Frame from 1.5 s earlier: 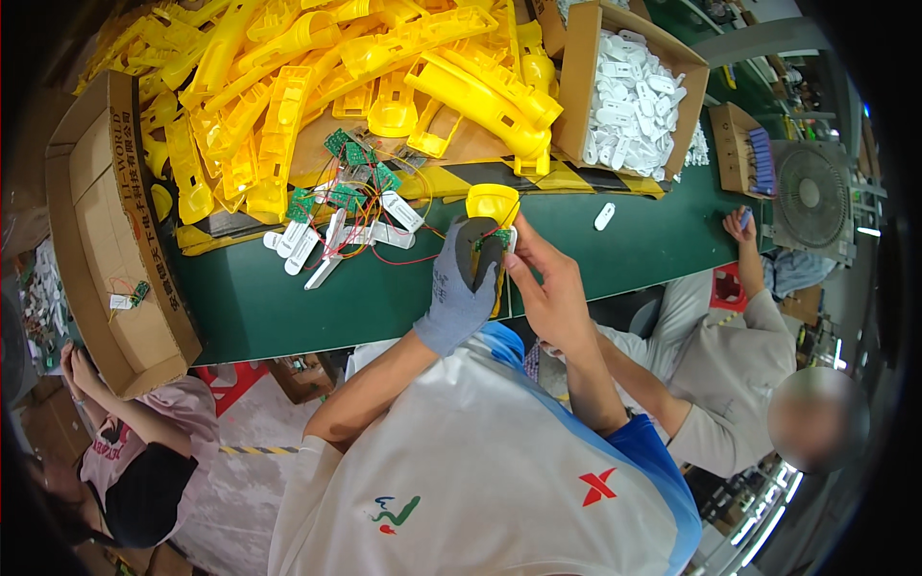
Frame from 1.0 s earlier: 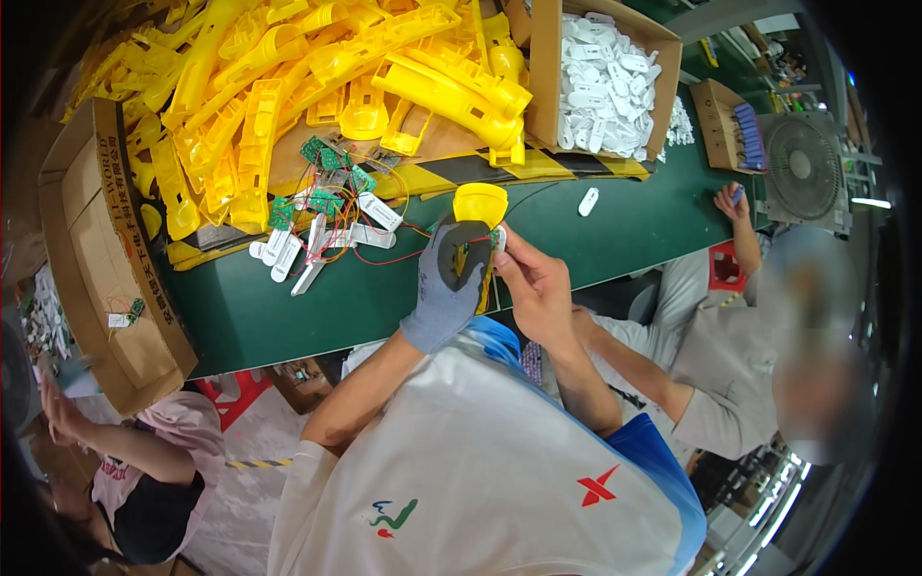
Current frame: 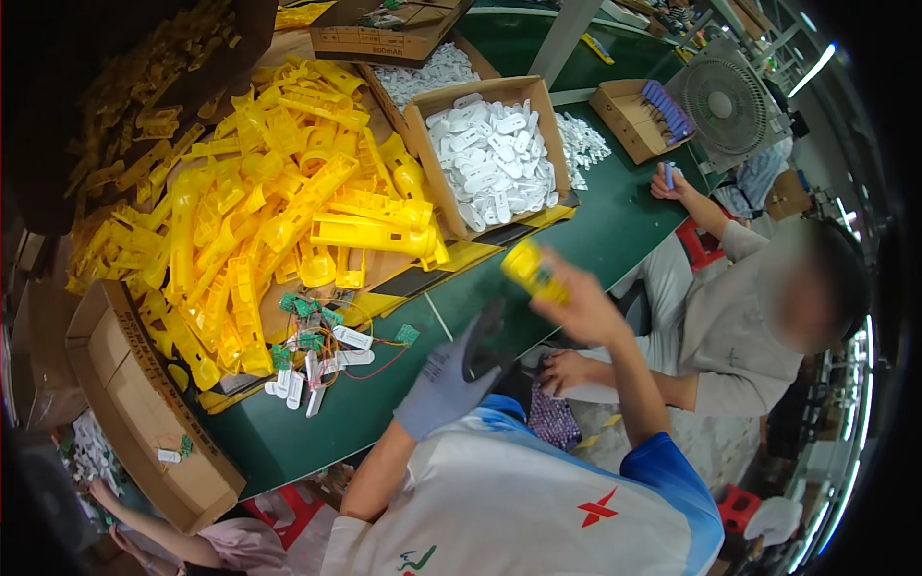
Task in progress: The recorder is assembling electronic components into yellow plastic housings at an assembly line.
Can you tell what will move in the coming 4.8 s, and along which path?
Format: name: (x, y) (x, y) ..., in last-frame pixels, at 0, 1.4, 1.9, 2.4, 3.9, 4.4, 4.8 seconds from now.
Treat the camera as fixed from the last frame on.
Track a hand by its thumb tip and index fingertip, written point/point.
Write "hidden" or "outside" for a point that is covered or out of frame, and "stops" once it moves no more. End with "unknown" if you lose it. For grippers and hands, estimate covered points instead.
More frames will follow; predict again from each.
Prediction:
yellow plastic housing: (537, 275) (687, 278) stops
yellow plastic housing: (380, 207) (428, 391) (458, 439) (459, 410) (385, 356) (367, 358) (362, 379)
green circuit board with wires: (408, 334) (408, 334) (408, 334) (408, 334) (408, 334) (408, 334) (428, 328)
left hand: (492, 360)/(474, 303) (451, 404)/(363, 352) (479, 449)/(453, 400) (473, 440)/(465, 399) (411, 376)/(382, 351) (394, 382)/(349, 373) (391, 394)/(368, 377)
right hand: (544, 294)/(553, 242) (691, 441)/(675, 498) (668, 497)/outside (496, 416)/(491, 446) (628, 452)/(573, 492) (463, 329)/(449, 295) (432, 336)/(433, 319)

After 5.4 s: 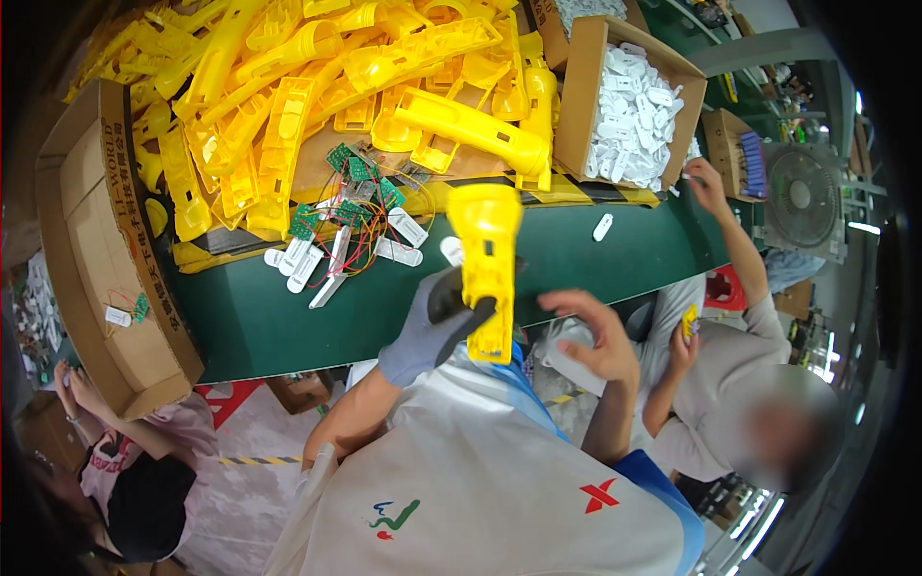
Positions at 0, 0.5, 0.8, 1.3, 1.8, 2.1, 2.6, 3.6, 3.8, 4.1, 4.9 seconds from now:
yellow plastic housing: (488, 271) (544, 342) (394, 275) (377, 272) (408, 246) (361, 168) (321, 89) (504, 58) (506, 63) (509, 73) (475, 66)
green circuit board with wires: (507, 287) (517, 311) (538, 316) (519, 280) (519, 279) (538, 290) (573, 272) (536, 53) (537, 44) (538, 48) (487, 30)
left hand: (487, 309)/(494, 281) (510, 360)/(535, 328) (444, 295)/(451, 248) (407, 277)/(388, 245) (446, 276)/(430, 236) (408, 215)/(367, 172) (365, 112)/(323, 71) (471, 47)/(476, 28) (475, 33)/(486, 30) (483, 53)/(481, 40) (447, 35)/(459, 40)
right hand: (556, 334)/(556, 312) (512, 290)/(478, 282) (541, 280)/(534, 299) (491, 267)/(502, 260) (478, 294)/(495, 277) (502, 297)/(518, 286) (559, 304)/(575, 246) (560, 66)/(549, 48) (563, 58)/(552, 39) (563, 60)/(556, 42) (520, 42)/(516, 55)

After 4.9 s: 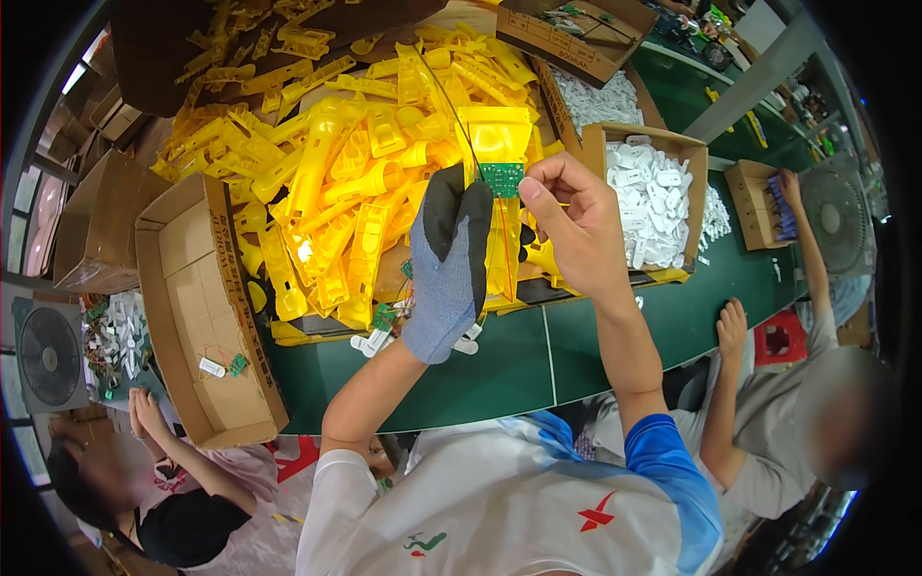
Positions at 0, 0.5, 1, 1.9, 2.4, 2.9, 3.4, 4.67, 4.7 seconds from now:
yellow plastic housing: (497, 206) (488, 202) (490, 200) (587, 274) (586, 291) (566, 256) (572, 256) (557, 262) (559, 263)
green circuit board with wires: (500, 180) (486, 173) (481, 163) (568, 231) (512, 212) (591, 264) (585, 260) (561, 255) (564, 256)
white oval plastic cover: (638, 302) (638, 302) (638, 302) (638, 302) (618, 294) (599, 278) (590, 256) (580, 253) (581, 253)
left hand: (474, 188)/(485, 184) (473, 182)/(481, 179) (461, 171)/(477, 168) (528, 219)/(516, 159) (480, 216)/(475, 175) (555, 259)/(567, 213) (561, 270)/(576, 225) (568, 256)/(569, 237) (569, 255)/(569, 238)
right hand: (522, 187)/(524, 193) (505, 182)/(512, 190) (607, 198)/(567, 194) outside (640, 302)/(645, 311) (612, 283)/(611, 273) (582, 284)/(593, 246) (568, 281)/(587, 240) (569, 282)/(587, 241)

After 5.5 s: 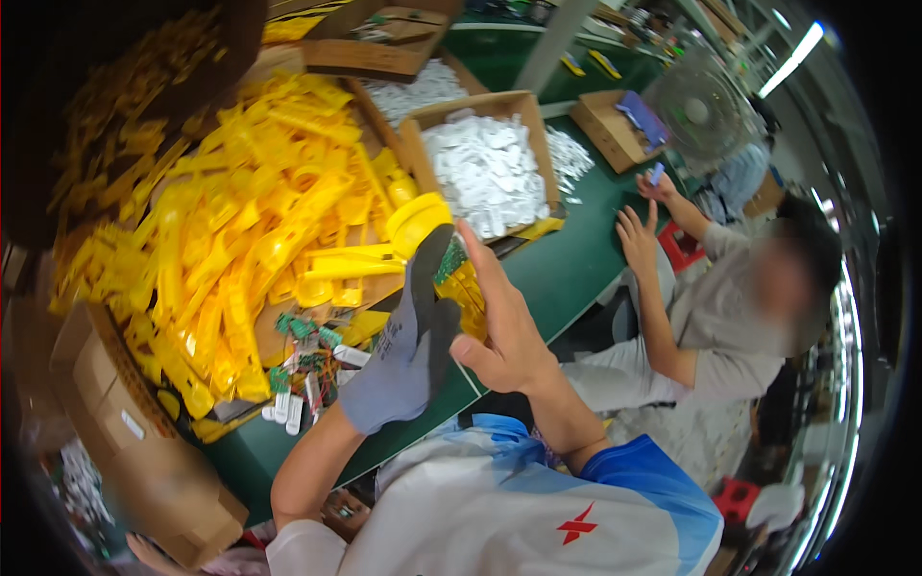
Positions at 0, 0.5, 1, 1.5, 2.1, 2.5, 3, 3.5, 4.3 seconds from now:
yellow plastic housing: (448, 268) (586, 255) (674, 284) stops
yellow plastic housing: (353, 264) (362, 259) (206, 315) (337, 436) (352, 420) (360, 418) (377, 424) (382, 430) (359, 405)
green circuit board with wires: (449, 259) (589, 250) (597, 254) (597, 254) hidden hidden hidden hidden hidden
green circuit board with wires: hidden hidden hidden (364, 338) (452, 383) (458, 432) (471, 460) hidden hidden
left hand: (440, 326)/(438, 277) (344, 268)/(332, 216) (229, 355)/(241, 307) (355, 461)/(357, 420) (400, 424)/(346, 409) (407, 439)/(392, 418) (420, 444)/(397, 420) (429, 444)/(396, 421) (419, 407)/(392, 380)
right hand: (451, 323)/(479, 233) (576, 261)/(601, 243) (397, 357)/(395, 329) (386, 333)/(389, 311) (490, 359)/(476, 347) (457, 418)/(445, 402) (474, 431)/(467, 413) (462, 419)/(464, 389) (445, 379)/(452, 379)

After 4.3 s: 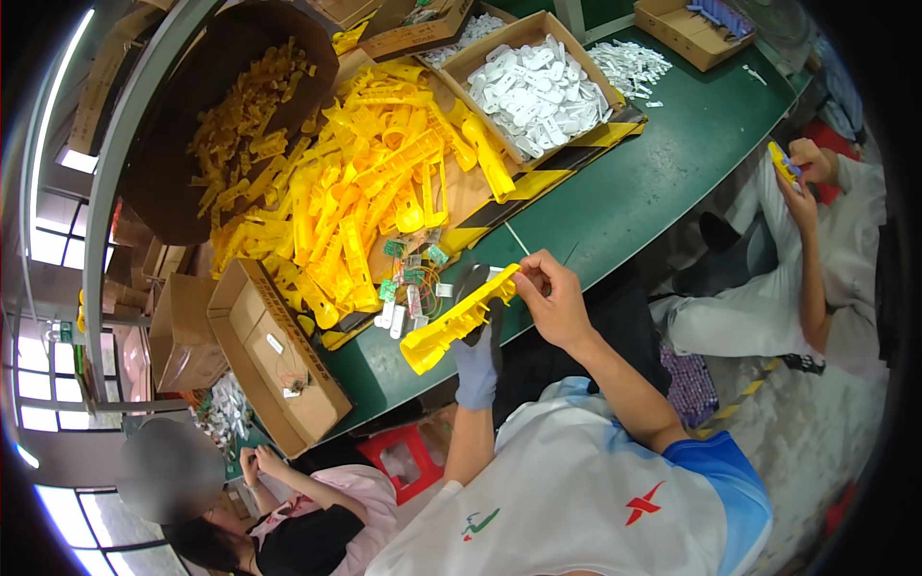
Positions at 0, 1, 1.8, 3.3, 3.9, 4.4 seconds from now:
yellow plastic housing: (461, 318) (476, 295) (479, 310) (498, 322) (507, 312) (498, 312)
green circuit board with wires: hidden (510, 304) (499, 309) (494, 308) (500, 304) (491, 300)
left hand: (493, 308)/(470, 284) (490, 325)/(454, 288) (494, 322)/(476, 303) (489, 318)/(498, 307) (503, 317)/(499, 300) (494, 306)/(476, 284)
right hand: (514, 281)/(522, 282) (513, 288)/(510, 297) (514, 308)/(513, 304) (508, 304)/(513, 302) (509, 303)/(521, 307) (556, 125)/(567, 117)

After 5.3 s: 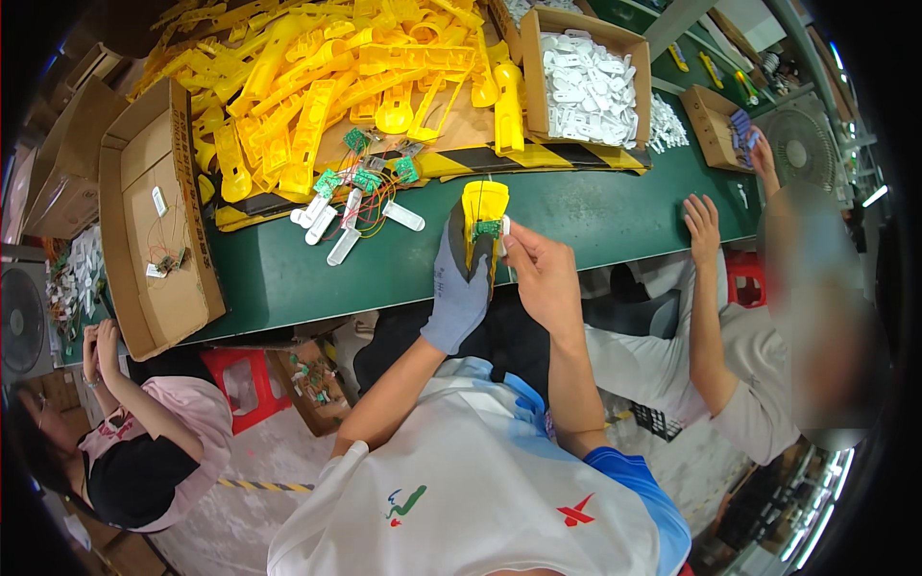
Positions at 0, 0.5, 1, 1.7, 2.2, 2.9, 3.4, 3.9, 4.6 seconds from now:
green circuit board with wires: (487, 229) (486, 214) (494, 215) (494, 215) (497, 215) (505, 218) (503, 218) (494, 219) (492, 218)
left hand: (483, 246)/(464, 209) (486, 234)/(467, 202) (496, 228)/(484, 191) (494, 228)/(484, 187) (495, 229)/(486, 186) (497, 237)/(497, 191) (497, 235)/(498, 196) (493, 236)/(491, 213) (497, 235)/(493, 209)
right hand: (511, 240)/(504, 222) (501, 228)/(499, 209) (510, 228)/(509, 213) (514, 226)/(513, 212) (519, 224)/(518, 209) (512, 228)/(511, 213) (510, 233)/(510, 213) (503, 234)/(501, 212) (506, 241)/(506, 207)

